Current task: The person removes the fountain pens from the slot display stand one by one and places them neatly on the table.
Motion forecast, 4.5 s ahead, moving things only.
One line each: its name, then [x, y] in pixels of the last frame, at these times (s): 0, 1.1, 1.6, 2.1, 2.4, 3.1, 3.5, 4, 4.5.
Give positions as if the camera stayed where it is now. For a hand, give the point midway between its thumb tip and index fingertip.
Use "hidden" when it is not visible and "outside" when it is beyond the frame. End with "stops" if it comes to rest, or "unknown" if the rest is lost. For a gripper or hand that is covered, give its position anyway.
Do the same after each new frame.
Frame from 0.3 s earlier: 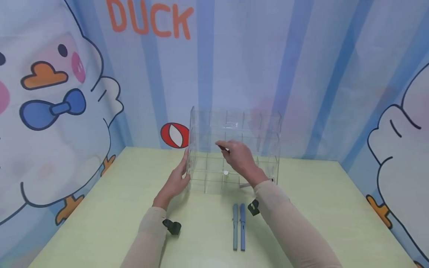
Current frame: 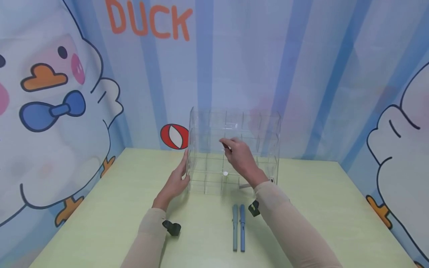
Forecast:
dark red fountain pen: [227, 150] [235, 152] [237, 152] [238, 150] [241, 143] [250, 140] [262, 139] [273, 144] [276, 157]
right hand: [220, 144] [230, 139] [231, 139] [233, 137] [238, 132] [252, 127] [265, 125] [278, 130] [279, 139]

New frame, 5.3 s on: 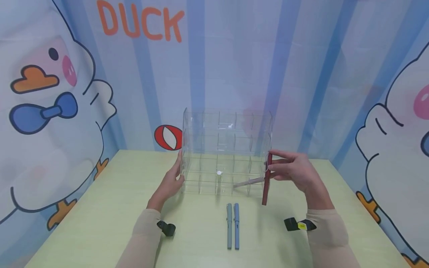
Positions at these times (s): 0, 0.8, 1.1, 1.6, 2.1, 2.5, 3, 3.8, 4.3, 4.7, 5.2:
dark red fountain pen: [267, 179] [258, 199] [257, 205] [253, 213] [251, 217] [249, 219] [247, 222] [245, 225] stops
right hand: [265, 156] [254, 174] [251, 179] [247, 188] [245, 192] [244, 194] [241, 198] [240, 202] stops

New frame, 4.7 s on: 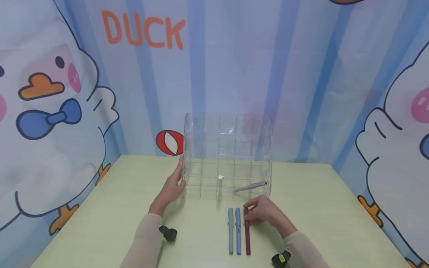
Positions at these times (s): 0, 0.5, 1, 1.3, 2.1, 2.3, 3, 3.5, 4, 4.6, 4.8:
right hand: [241, 207] [241, 207] [241, 206] [241, 207] [242, 206] [243, 204] [246, 195] [245, 187] [234, 182] [224, 173] [222, 172]

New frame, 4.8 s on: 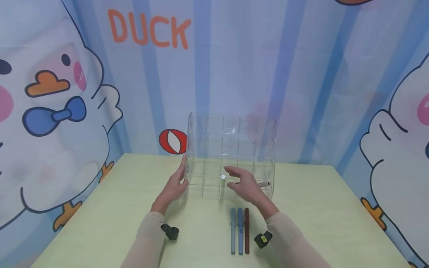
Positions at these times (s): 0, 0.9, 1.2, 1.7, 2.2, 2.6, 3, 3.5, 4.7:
pale cream-green fountain pen: [223, 186] [223, 186] [225, 186] [225, 185] [226, 185] [226, 184] [228, 179] [234, 173] [258, 167]
right hand: [225, 172] [220, 177] [221, 178] [221, 178] [223, 178] [225, 178] [226, 174] [233, 168] [259, 156]

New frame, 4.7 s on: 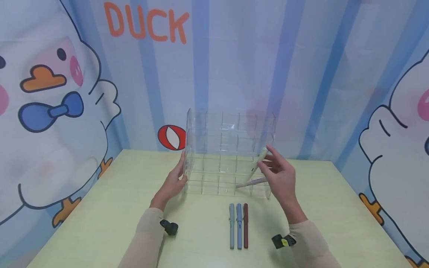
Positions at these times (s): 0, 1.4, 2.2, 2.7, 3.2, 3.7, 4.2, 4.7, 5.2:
pale cream-green fountain pen: [257, 164] [267, 176] [266, 182] [266, 186] [262, 197] [259, 205] [258, 207] [258, 215] [257, 220]
right hand: [258, 153] [267, 161] [265, 164] [265, 167] [261, 173] [257, 180] [256, 183] [255, 191] [253, 196]

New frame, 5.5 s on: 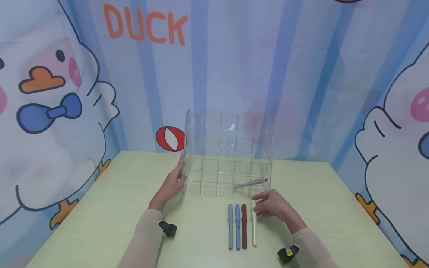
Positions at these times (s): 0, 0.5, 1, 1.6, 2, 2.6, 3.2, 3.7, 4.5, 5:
right hand: [250, 199] [249, 201] [248, 203] [248, 203] [247, 203] [247, 203] [247, 203] [247, 203] [250, 198] [254, 190]

